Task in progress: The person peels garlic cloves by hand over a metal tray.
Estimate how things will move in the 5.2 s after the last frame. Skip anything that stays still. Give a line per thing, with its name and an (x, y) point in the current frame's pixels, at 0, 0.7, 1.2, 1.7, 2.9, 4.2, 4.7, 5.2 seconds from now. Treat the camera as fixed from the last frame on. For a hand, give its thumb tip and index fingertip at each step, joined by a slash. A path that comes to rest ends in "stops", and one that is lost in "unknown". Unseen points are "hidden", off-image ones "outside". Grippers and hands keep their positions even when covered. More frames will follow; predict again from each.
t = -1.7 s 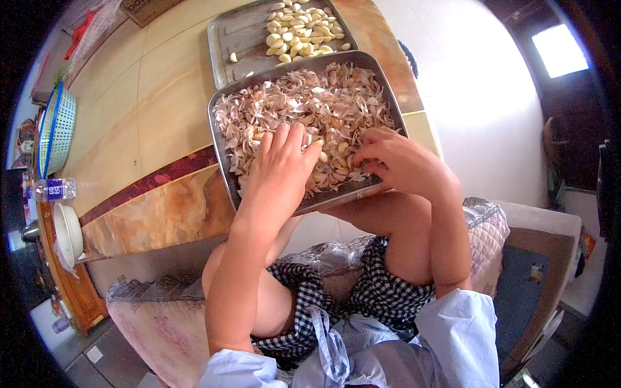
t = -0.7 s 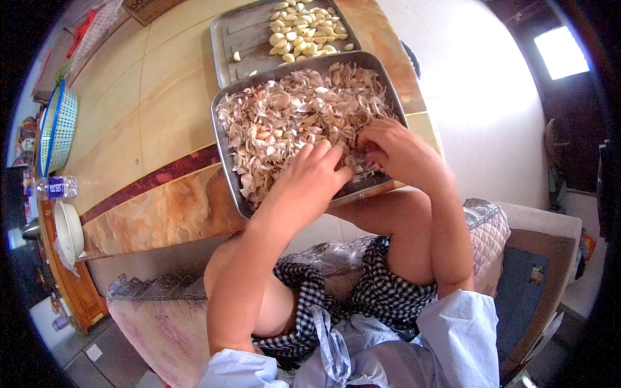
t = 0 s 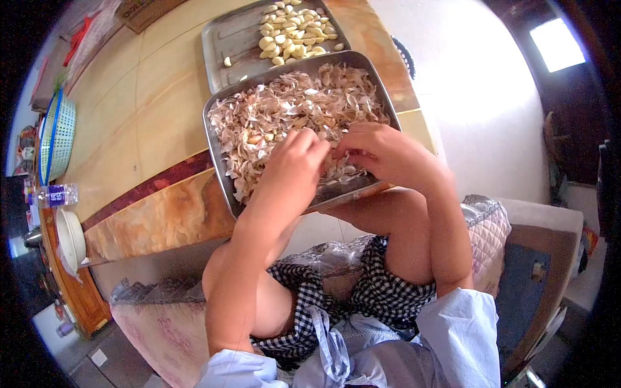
small garlic clove: hidden hidden (340, 116) (310, 150) (327, 133) hidden hidden hidden
left hand: (315, 162)/(324, 148) (256, 125)/(288, 119) (273, 124)/(283, 127) (300, 153)/(301, 140) (308, 125)/(299, 132) (301, 135)/(303, 149) (300, 131)/(304, 158) (292, 132)/(307, 152)
right hand: (352, 156)/(342, 148) (343, 157)/(331, 146) (348, 110)/(325, 111) (317, 150)/(316, 139) (337, 137)/(333, 122) (316, 156)/(319, 154) stops

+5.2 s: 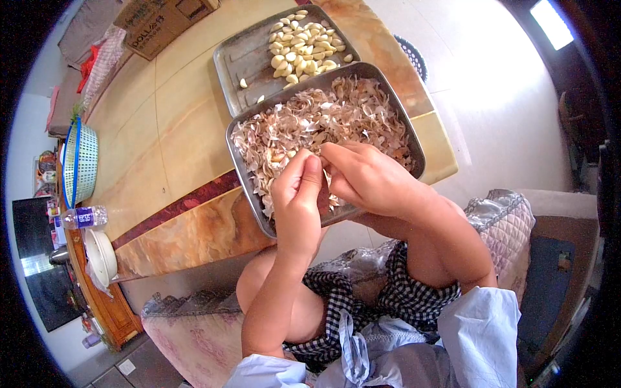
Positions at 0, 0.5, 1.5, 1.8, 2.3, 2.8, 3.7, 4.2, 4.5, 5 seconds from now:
garlic clove: hidden hidden hidden hidden (320, 170) (333, 162) (336, 159) (337, 164) (344, 163) (339, 172)
left hand: (311, 152)/(327, 169) (296, 151)/(316, 187) (293, 152)/(328, 168) (287, 153)/(312, 165) (297, 153)/(323, 185) (327, 162)/(331, 164) (330, 164)/(326, 156) (313, 167)/(306, 165) (306, 156)/(303, 159) (337, 179)/(329, 162)
right hand: (336, 172)/(337, 165) (339, 139)/(326, 128) (326, 184)/(323, 163) (325, 204)/(315, 188) (325, 177)/(324, 158) (338, 167)/(339, 158) (336, 163)/(345, 152) (340, 164)/(343, 154) (356, 161)/(350, 145) (346, 168)/(342, 154)

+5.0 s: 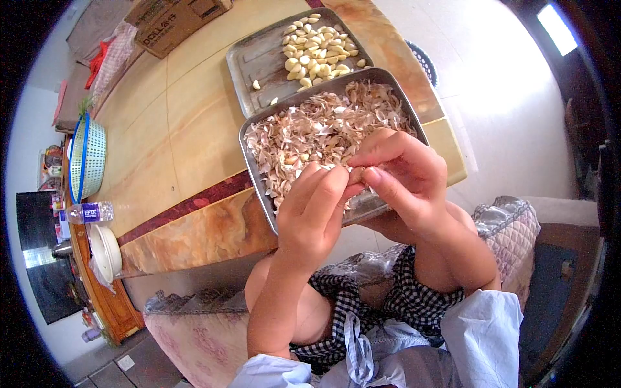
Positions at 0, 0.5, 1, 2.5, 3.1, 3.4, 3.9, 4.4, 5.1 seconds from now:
garlic clove: (355, 176) (361, 179) (358, 193) (338, 179) (337, 184) (352, 185) (358, 185) (330, 179) (345, 204)
left hand: (352, 182)/(346, 165) (354, 183)/(353, 167) (351, 193)/(354, 193) (327, 181)/(335, 178) (331, 184)/(337, 182) (346, 185)/(349, 186) (360, 188)/(355, 179) (323, 176)/(341, 172) (346, 220)/(349, 189)
right hand: (363, 171)/(360, 158) (366, 173)/(362, 160) (367, 189)/(370, 176) (352, 198)/(360, 190) (350, 197)/(351, 175) (354, 192)/(365, 169) (365, 177)/(373, 170) (354, 197)/(365, 181) (367, 169)/(368, 149)

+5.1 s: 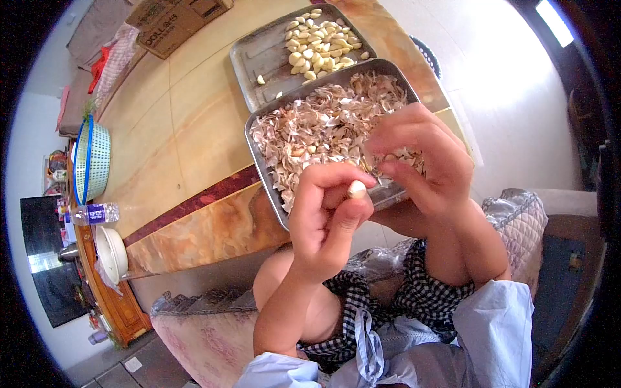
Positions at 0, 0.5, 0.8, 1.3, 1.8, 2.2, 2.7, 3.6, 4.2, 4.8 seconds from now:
garlic clove: (357, 189) (375, 183) (351, 175) (345, 186) (358, 182) (345, 168) (365, 171) (365, 174) (319, 162) (370, 167)
left hand: (358, 205)/(360, 174) (377, 190)/(372, 172) (358, 179)/(360, 162) (348, 203)/(347, 171) (361, 193)/(353, 169) (348, 178)/(347, 147) (358, 174)/(358, 161) (363, 177)/(365, 165) (314, 172)/(327, 155) (366, 175)/(356, 163)
right hand: (377, 155)/(378, 133) (381, 180)/(386, 165) (386, 178)/(390, 165) (374, 144)/(373, 120) (376, 184)/(383, 172) (376, 179)/(380, 158) (379, 162)/(379, 153) (374, 169)/(375, 160) (379, 174)/(383, 163) (367, 174)/(363, 152)

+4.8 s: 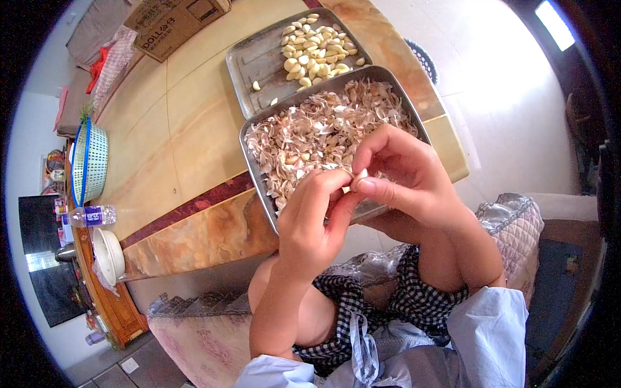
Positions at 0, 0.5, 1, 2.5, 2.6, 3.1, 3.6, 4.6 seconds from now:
garlic clove: hidden (358, 181) (361, 191) (337, 176) (334, 180) (366, 190) (364, 183) (370, 193)
left hand: (357, 186)/(347, 174) (371, 183)/(357, 142) (354, 189)/(360, 168) (346, 182)/(355, 171) (330, 182)/(349, 173) (363, 192)/(366, 176) (362, 188)/(373, 171) (364, 194)/(366, 178)
right hand: (356, 186)/(354, 163) (374, 184)/(374, 166) (369, 190)/(377, 173) (380, 183)/(382, 177) (376, 187)/(377, 168) (376, 193)/(380, 172) (389, 198)/(383, 167) (379, 193)/(387, 174)

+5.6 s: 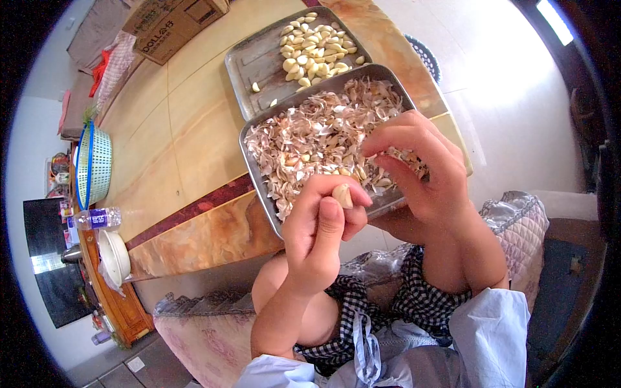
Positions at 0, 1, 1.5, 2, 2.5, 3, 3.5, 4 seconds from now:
garlic clove: (343, 196) (338, 188) (366, 203) (369, 205) (340, 187) (351, 207) (359, 214) (363, 201)
left hand: (332, 201)/(361, 192) (332, 198)/(352, 187) (365, 210)/(370, 197) (371, 208)/(370, 194) (329, 191)/(350, 174) (342, 226)/(367, 196) (370, 229)/(359, 192) (378, 201)/(357, 197)
right hand: (376, 162)/(375, 148) (376, 158)/(369, 146) (381, 213)/(380, 189) (383, 213)/(387, 185) (387, 206)/(387, 185) (370, 177)/(375, 165) (378, 235)/(363, 186) (374, 192)/(362, 183)

